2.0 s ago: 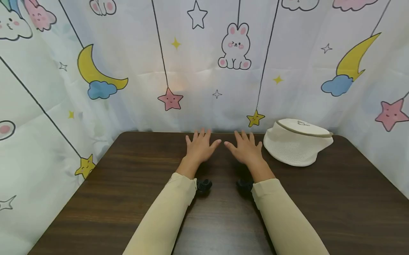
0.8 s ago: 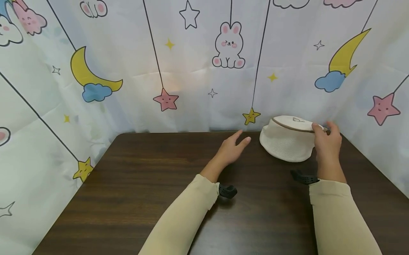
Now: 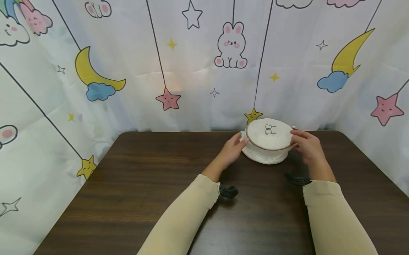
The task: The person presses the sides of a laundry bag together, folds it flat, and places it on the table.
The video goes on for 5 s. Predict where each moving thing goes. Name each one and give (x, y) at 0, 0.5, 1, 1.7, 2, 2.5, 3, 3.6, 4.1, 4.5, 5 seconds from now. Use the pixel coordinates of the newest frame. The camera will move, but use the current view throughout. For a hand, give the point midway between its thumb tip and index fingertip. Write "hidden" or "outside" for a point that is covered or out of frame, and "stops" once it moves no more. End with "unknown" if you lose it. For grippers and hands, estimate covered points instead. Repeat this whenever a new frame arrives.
round white mesh laundry bag: (268, 141) (244, 141) (228, 138) (224, 137) (223, 140) (221, 145) stops
left hand: (247, 135) (223, 134) (206, 132) (208, 127) (205, 127) (207, 136) (204, 137) (206, 140) (205, 137) stops
right hand: (292, 135) (265, 132) (252, 123) (247, 117) (242, 122) (241, 133) (241, 136) (240, 137) (242, 133) (243, 134) (244, 136)

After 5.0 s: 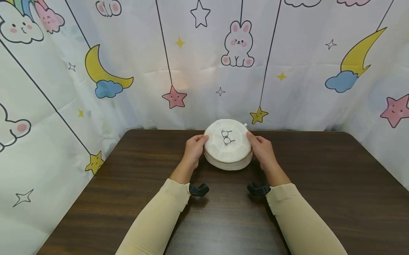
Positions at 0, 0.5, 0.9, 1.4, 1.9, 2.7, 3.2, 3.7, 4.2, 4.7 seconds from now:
left hand: (209, 136) (210, 135) (210, 133) (211, 136) (213, 134) (210, 141) (213, 144) (215, 148) (214, 147) (216, 144)
right hand: (250, 135) (248, 132) (249, 132) (246, 136) (246, 135) (243, 146) stops

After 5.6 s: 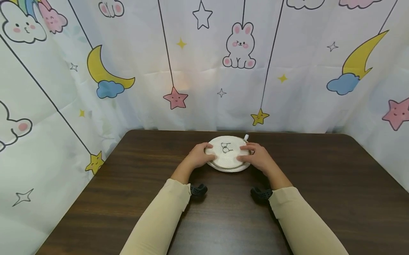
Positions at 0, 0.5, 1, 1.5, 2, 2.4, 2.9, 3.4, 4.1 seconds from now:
left hand: (216, 151) (218, 148) (218, 150) (218, 149) (222, 154) (224, 157) (223, 157) (231, 150) (229, 156)
right hand: (240, 153) (245, 152) (245, 153) (241, 152) (240, 154) (238, 156) (236, 157) (234, 154) (232, 158)

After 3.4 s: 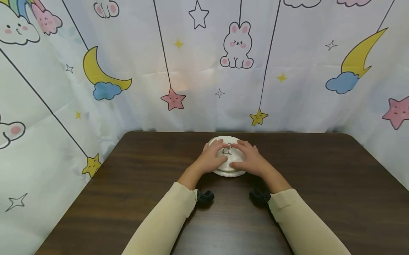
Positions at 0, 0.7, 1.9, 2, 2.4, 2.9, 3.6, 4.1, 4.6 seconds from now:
right hand: (232, 155) (230, 159) (229, 143) (229, 143) (229, 145) (230, 145) (229, 143) (231, 153) (230, 154)

